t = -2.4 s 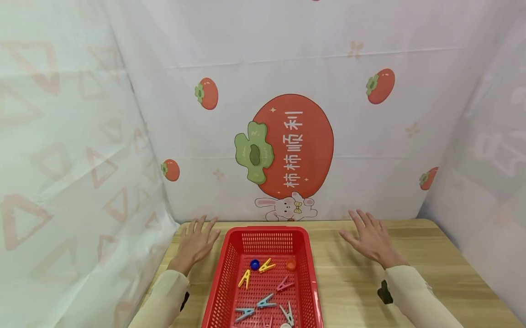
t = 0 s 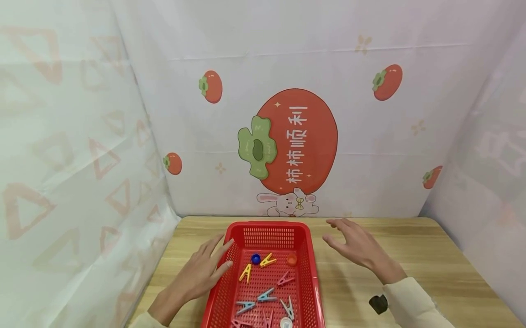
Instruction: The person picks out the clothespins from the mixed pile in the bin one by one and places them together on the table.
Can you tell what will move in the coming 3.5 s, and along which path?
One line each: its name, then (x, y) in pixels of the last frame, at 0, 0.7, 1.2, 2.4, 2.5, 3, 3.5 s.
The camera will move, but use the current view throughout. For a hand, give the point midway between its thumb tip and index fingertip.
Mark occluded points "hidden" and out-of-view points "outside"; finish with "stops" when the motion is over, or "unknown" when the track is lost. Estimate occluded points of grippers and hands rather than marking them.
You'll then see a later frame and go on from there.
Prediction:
left hand: (232, 252) (236, 267) (239, 275) (235, 282) (233, 284) (230, 290) (230, 294)
right hand: (327, 231) (309, 238) (294, 247) (266, 277) (265, 279) (262, 290) (266, 294)

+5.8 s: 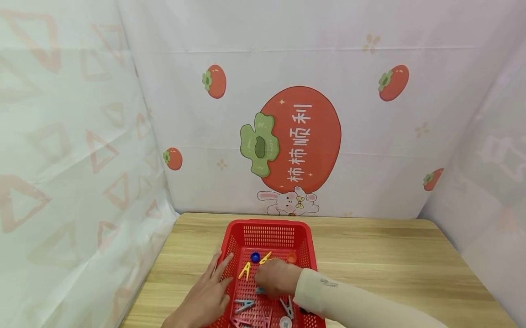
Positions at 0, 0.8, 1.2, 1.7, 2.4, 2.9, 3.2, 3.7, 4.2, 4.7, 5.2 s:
light blue clothespin: (261, 291) (270, 263) (275, 257) (289, 247) (311, 238) (327, 235) (334, 236) (344, 239) (349, 246) (350, 252) (352, 260)
right hand: (267, 293) (272, 268) (279, 262) (294, 256) (311, 247) (330, 243) (337, 244) (347, 248) (352, 255) (355, 261) (356, 268)

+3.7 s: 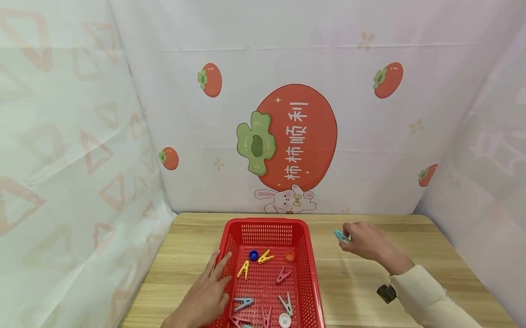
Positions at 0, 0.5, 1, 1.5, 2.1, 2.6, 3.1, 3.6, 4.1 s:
light blue clothespin: (341, 236) (346, 242) (347, 249) (349, 256) (350, 259) (350, 259) (349, 265) stops
right hand: (345, 245) (349, 251) (352, 258) (354, 265) (355, 267) (355, 269) (355, 264) (350, 253) (341, 245)

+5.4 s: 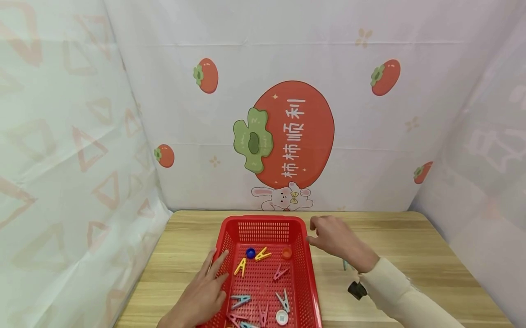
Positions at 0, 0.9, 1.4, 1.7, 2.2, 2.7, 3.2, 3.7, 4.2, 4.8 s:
right hand: (309, 238) (296, 241) (289, 245) (285, 249) (277, 248) (268, 250) (264, 252) (261, 253) stops

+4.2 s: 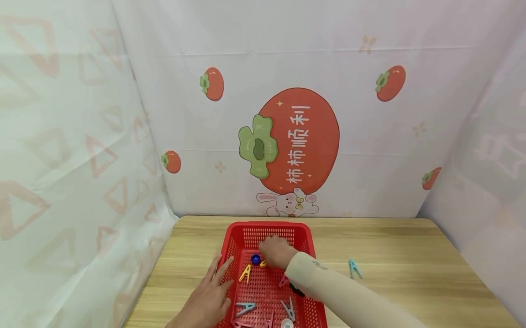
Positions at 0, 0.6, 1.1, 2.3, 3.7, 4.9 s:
yellow clothespin: (263, 263) (263, 263) (263, 266) (271, 255) (298, 238) (334, 230)
right hand: (266, 260) (266, 262) (266, 264) (274, 259) (299, 241) (334, 238)

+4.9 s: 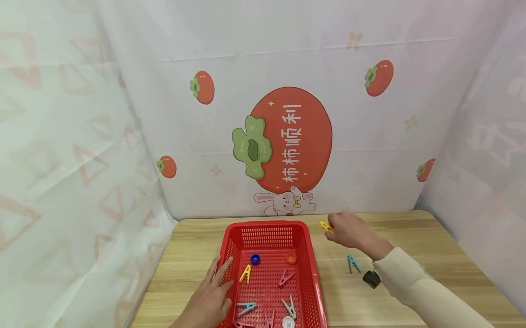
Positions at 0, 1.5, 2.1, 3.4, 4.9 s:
yellow clothespin: (326, 227) (355, 243) (365, 251) (367, 257) (370, 262)
right hand: (331, 235) (361, 251) (370, 262) (373, 265) (342, 238)

